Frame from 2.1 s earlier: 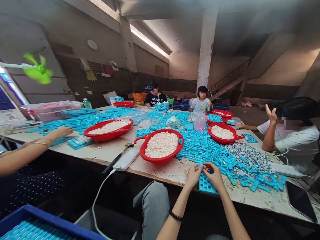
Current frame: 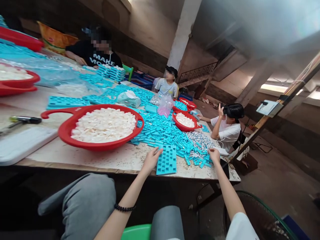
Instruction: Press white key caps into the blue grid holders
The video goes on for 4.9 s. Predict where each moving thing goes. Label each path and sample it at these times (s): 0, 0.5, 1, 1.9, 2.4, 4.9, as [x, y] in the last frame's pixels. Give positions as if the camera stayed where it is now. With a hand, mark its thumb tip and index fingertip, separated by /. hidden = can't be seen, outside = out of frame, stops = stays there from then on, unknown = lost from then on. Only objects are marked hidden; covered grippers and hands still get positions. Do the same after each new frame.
right hand: [209, 151]/[209, 151] [184, 150]/[183, 146] [163, 158]/[160, 156] [164, 157]/[161, 157] [164, 157]/[161, 157] [165, 150]/[165, 149]

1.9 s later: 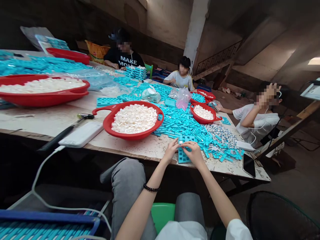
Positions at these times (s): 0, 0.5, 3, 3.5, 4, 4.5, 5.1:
white key cap: hidden hidden [184, 141] [184, 143] [186, 143] [184, 145] [180, 146]
right hand: [182, 147]/[180, 147] [182, 147]/[180, 147] [183, 140]/[183, 139] [185, 144]/[185, 144] [188, 145]/[186, 144] [185, 146]/[184, 145] [181, 147]/[179, 146]

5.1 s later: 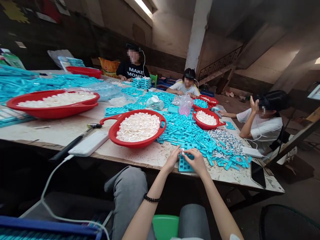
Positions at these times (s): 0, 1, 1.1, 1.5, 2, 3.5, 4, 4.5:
left hand: [182, 149]/[181, 144] [184, 149]/[184, 146] [184, 150]/[185, 146] [184, 149]/[186, 148] [186, 151]/[186, 151] unknown
right hand: [184, 154]/[182, 153] [189, 151]/[188, 150] [189, 151]/[188, 150] [186, 153]/[184, 152] [185, 155]/[183, 154] [188, 155]/[184, 154] [189, 154]/[185, 152] [228, 143]/[228, 140]

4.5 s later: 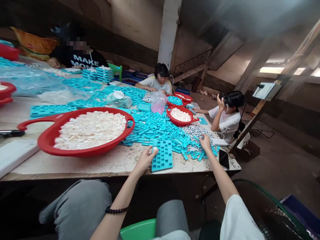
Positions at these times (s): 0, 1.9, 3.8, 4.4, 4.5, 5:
right hand: [201, 138]/[201, 135] [171, 155]/[170, 151] [155, 154]/[154, 152] [152, 158]/[149, 156] [153, 157]/[149, 156] [155, 155]/[152, 155]

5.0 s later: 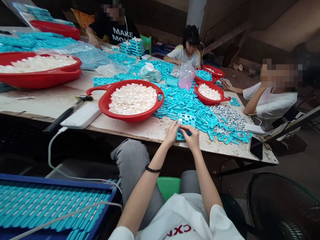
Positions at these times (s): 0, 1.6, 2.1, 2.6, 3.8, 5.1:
right hand: [182, 128]/[179, 128] [141, 111]/[135, 110] [139, 106]/[136, 105] [173, 128]/[169, 127] [184, 136]/[181, 133] [186, 134]/[185, 137]

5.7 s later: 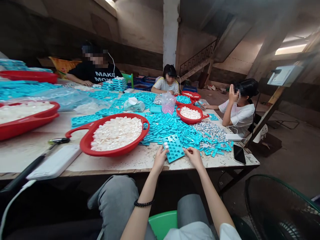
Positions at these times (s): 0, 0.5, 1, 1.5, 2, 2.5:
white key cap: hidden [185, 154] [179, 152] [167, 149] stops
right hand: [184, 149]/[184, 154] [184, 155]/[184, 152] [177, 153]/[179, 151] [169, 150]/[168, 148] stops

